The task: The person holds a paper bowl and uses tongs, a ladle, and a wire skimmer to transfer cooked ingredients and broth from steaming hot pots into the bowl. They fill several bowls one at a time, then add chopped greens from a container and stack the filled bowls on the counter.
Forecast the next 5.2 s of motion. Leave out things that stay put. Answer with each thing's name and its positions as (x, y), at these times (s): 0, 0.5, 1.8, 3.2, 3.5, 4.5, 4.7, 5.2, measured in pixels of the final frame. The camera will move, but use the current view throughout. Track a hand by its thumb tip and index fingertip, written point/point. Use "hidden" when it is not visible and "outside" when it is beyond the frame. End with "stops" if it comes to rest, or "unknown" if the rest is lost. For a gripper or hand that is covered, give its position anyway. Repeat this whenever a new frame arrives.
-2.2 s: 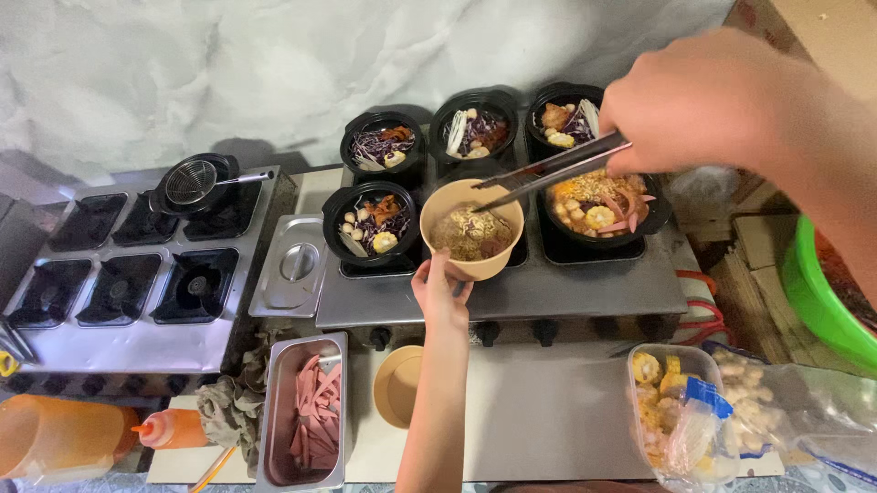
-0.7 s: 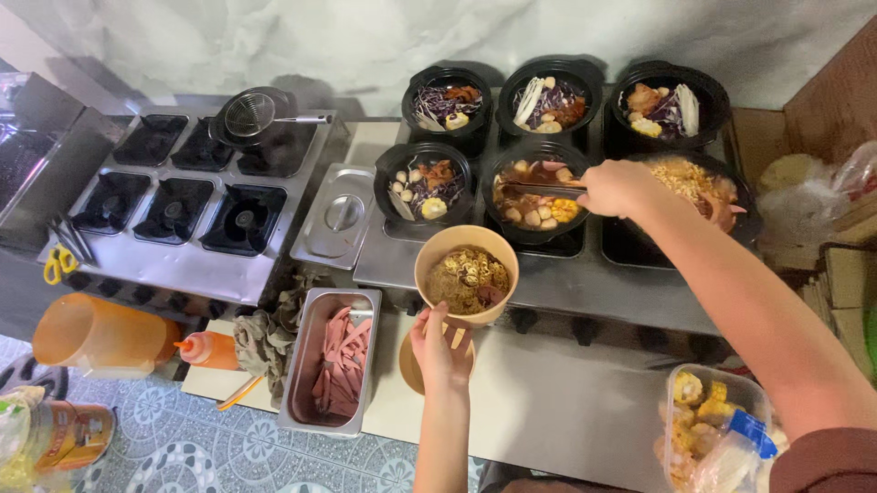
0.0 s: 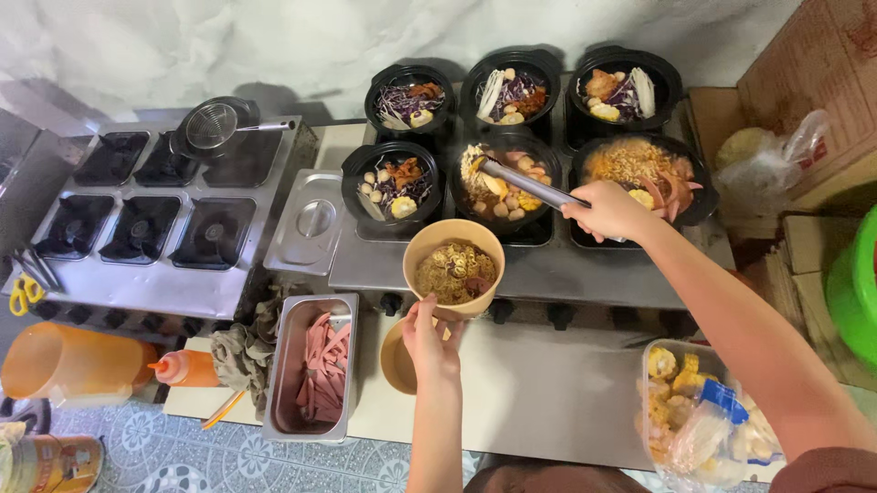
brown paper bowl with noodles: (454, 268) (454, 267) (460, 267) (451, 211) (471, 185) (512, 222) (506, 224) (466, 236)
metal tongs: (537, 188) (549, 196) (519, 192) (566, 141) (563, 143) (576, 187) (571, 173) (571, 124)
left hand: (430, 297)/(427, 302) (431, 296)/(426, 301) (437, 295)/(431, 301) (428, 223)/(409, 237) (451, 195)/(432, 211) (482, 241)/(468, 247) (476, 245)/(467, 249) (444, 260)/(432, 269)
right hand: (565, 209)/(571, 220) (581, 214)/(587, 214) (543, 200)/(556, 202) (593, 170)/(594, 190) (610, 188)/(612, 204) (661, 177)/(667, 168) (663, 166)/(675, 149) (616, 145)/(633, 115)

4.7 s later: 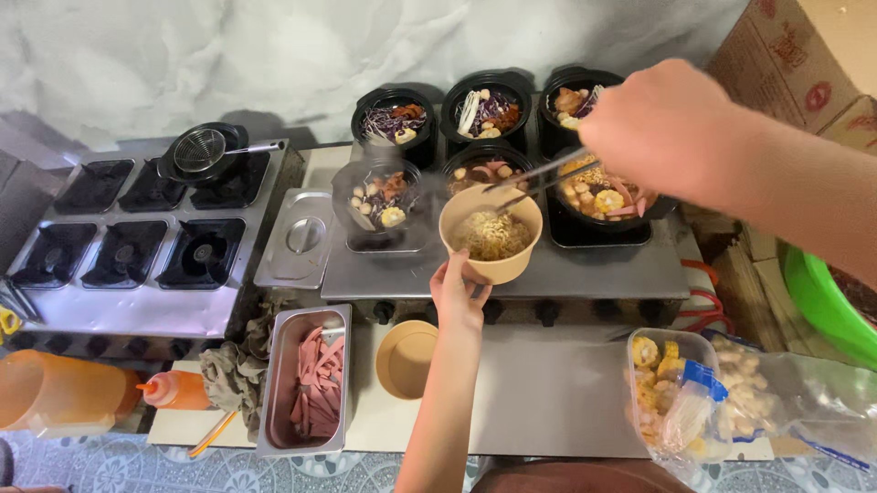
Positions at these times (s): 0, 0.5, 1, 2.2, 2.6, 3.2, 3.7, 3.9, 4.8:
brown paper bowl with noodles: (491, 233) (448, 246) (421, 272) (457, 246) (479, 251) (553, 329) (553, 368) (549, 377) (564, 379)
metal tongs: (548, 175) (542, 136) (501, 197) (536, 176) (547, 250) (623, 347) (621, 388) (613, 392) (700, 239)
left hand: (462, 253)/(454, 259) (433, 269)/(421, 280) (406, 305)/(403, 312) (433, 271)/(419, 282) (451, 282)/(437, 285) (514, 356)/(501, 345) (515, 389)/(500, 387) (507, 389)/(491, 385) (573, 301)/(558, 313)
right hand: (629, 164)/(638, 148) (587, 152)/(600, 126) (527, 207)/(542, 196) (577, 204)/(586, 210) (602, 288)/(609, 270) (658, 398)/(660, 414) (649, 424)/(654, 447) (638, 429)/(642, 450) (701, 273)/(681, 281)

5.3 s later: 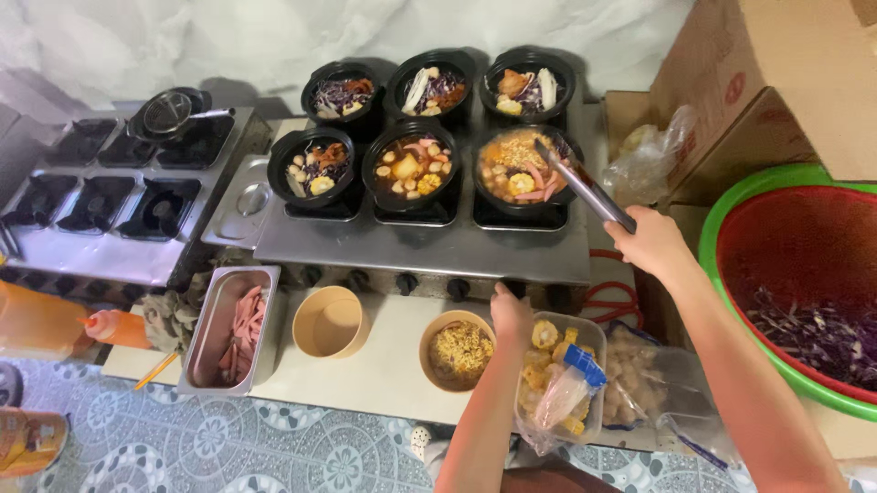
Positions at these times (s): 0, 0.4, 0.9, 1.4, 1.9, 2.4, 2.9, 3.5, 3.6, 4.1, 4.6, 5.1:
metal tongs: (586, 186) (577, 190) (574, 196) (478, 191) (353, 180) (330, 193) stops
wire skimmer: (180, 115) (180, 115) (180, 115) (180, 115) (180, 115) (180, 115) (180, 115) (180, 115) (180, 115) (194, 126) (400, 142) (436, 148)
left hand: (524, 299)/(506, 288) (528, 306)/(513, 291) (438, 342)/(427, 337) (416, 356)/(402, 350) (352, 364)/(346, 361) (387, 345)/(384, 342) (306, 315)/(321, 319) (266, 254)/(248, 231) (265, 255)/(250, 232) (262, 272)/(255, 248) (345, 321)/(350, 293) (477, 395)/(460, 368)
right hand: (606, 227)/(616, 229) (598, 232)/(606, 232) (593, 242)/(605, 236) (506, 234)/(515, 224) (385, 204)/(393, 186) (355, 241)/(360, 223) (300, 257)/(298, 266) (295, 140)/(284, 110) (298, 126)/(285, 98) (274, 189)/(284, 181) (509, 240)/(523, 218) (526, 190)/(520, 175)

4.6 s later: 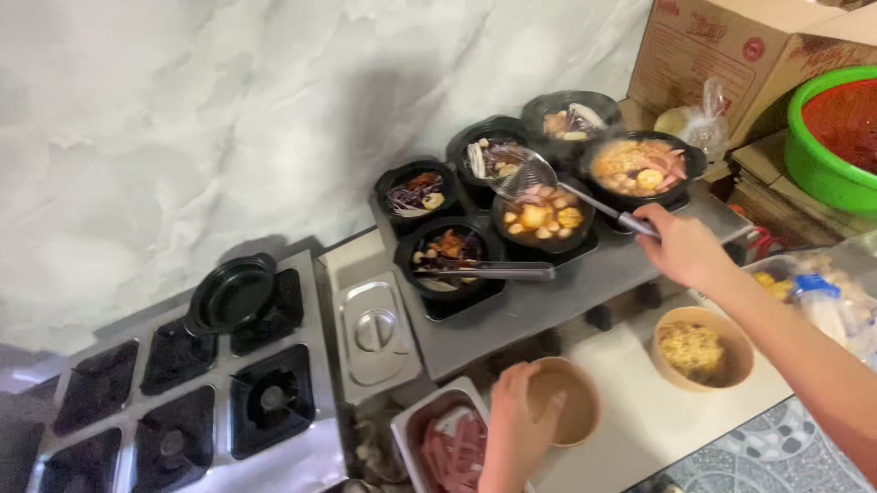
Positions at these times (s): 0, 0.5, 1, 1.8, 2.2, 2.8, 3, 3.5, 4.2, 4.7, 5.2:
brown paper bowl with noodles: (702, 349) (702, 349) (703, 349) (694, 358) (687, 367) (681, 330) (656, 304) (607, 264) (603, 233) (611, 226) (616, 232)
wire skimmer: (555, 185) (552, 189) (573, 193) (561, 220) (564, 224) (569, 220) (579, 214) (589, 194) (637, 173) (675, 168) (676, 159)
left hand: (557, 397)/(537, 367) (671, 413)/(629, 400) (660, 391)/(646, 397) (661, 401)/(650, 390) (655, 417)/(649, 410) (616, 387)/(590, 379) (596, 362)/(574, 358) (564, 316)/(561, 316) (551, 277)/(540, 285) (553, 276)/(537, 288) (560, 292)/(546, 290)
right hand: (640, 240)/(640, 216) (605, 202)/(593, 193) (625, 209)/(615, 204) (593, 246)/(598, 252) (589, 245)/(600, 253) (590, 238)/(598, 248) (606, 237)/(614, 247) (636, 224)/(646, 234) (712, 181)/(692, 189) (735, 194)/(712, 183) (763, 195)/(730, 172)

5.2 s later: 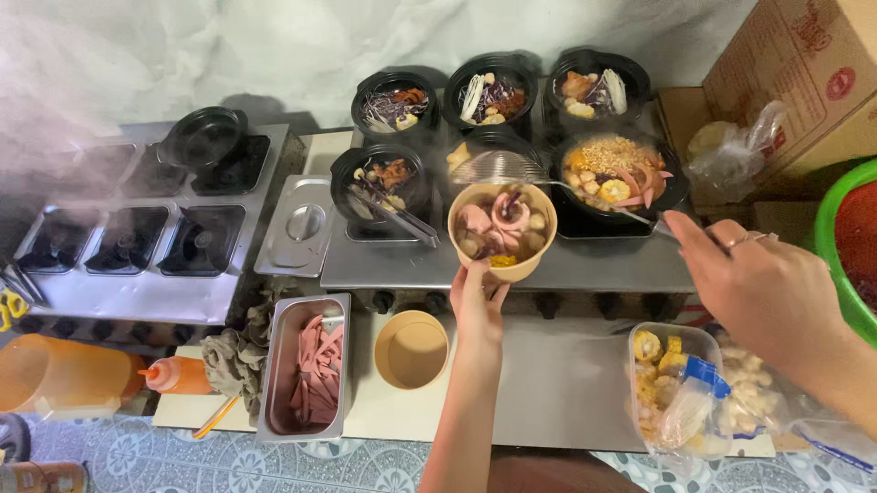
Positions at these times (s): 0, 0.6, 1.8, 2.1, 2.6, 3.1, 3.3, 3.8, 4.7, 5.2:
brown paper bowl with noodles: (502, 230) (511, 265) (519, 288) (517, 288) (513, 289) (510, 287) (506, 283) (509, 266) (514, 237) (510, 236)
wire skimmer: (548, 182) (531, 151) (524, 168) (518, 186) (510, 198) (522, 192) (528, 191) (556, 168) (570, 200) (566, 166)
left hand: (483, 263)/(481, 255) (487, 300)/(484, 289) (492, 323)/(478, 307) (491, 324)/(476, 309) (485, 323)/(471, 306) (481, 322)/(467, 307) (479, 316)/(470, 301) (486, 297)/(485, 287) (493, 268)/(483, 260) (489, 275)/(492, 266)
right hand: (698, 261)/(681, 221) (604, 200)/(598, 175) (598, 163)/(606, 160) (585, 200)/(596, 210) (563, 226)/(566, 241) (581, 227)/(577, 236) (591, 228)/(591, 240) (634, 217)/(625, 219) (706, 279)/(700, 243) (707, 251)/(708, 221)

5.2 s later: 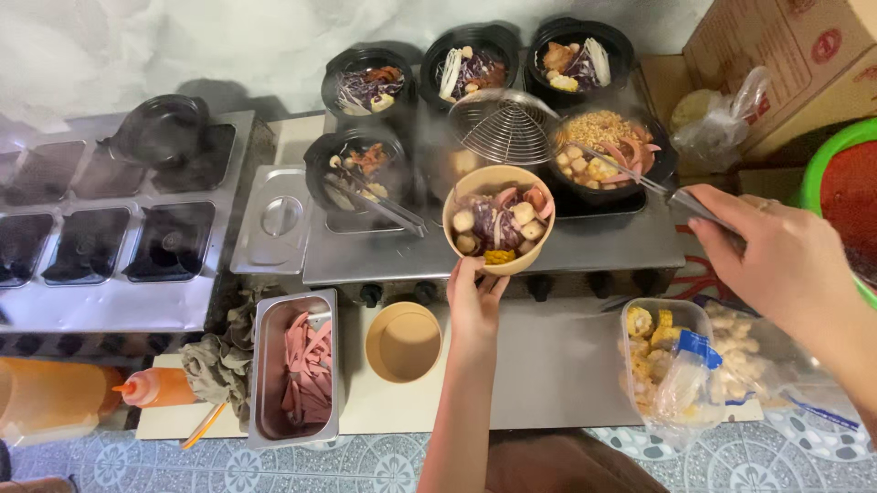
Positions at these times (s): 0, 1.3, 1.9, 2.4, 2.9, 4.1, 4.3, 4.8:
brown paper bowl with noodles: (497, 219) (501, 261) (490, 247) (491, 231) (500, 229) (517, 242) (518, 246) (523, 265)
wire skimmer: (554, 144) (500, 176) (532, 147) (556, 191) (558, 187) (567, 249) (572, 251) (594, 207)
left hand: (478, 261)/(480, 250) (476, 302)/(466, 287) (470, 287)/(469, 276) (475, 265)/(471, 259) (481, 268)/(477, 258) (494, 289)/(484, 269) (493, 292)/(482, 271) (489, 304)/(484, 281)
right hand: (699, 226)/(699, 195) (564, 196)/(569, 210) (610, 187)/(609, 197) (679, 245)/(674, 225) (719, 276)/(709, 226) (704, 322)/(687, 288) (722, 330)/(718, 292) (721, 290)/(720, 250)

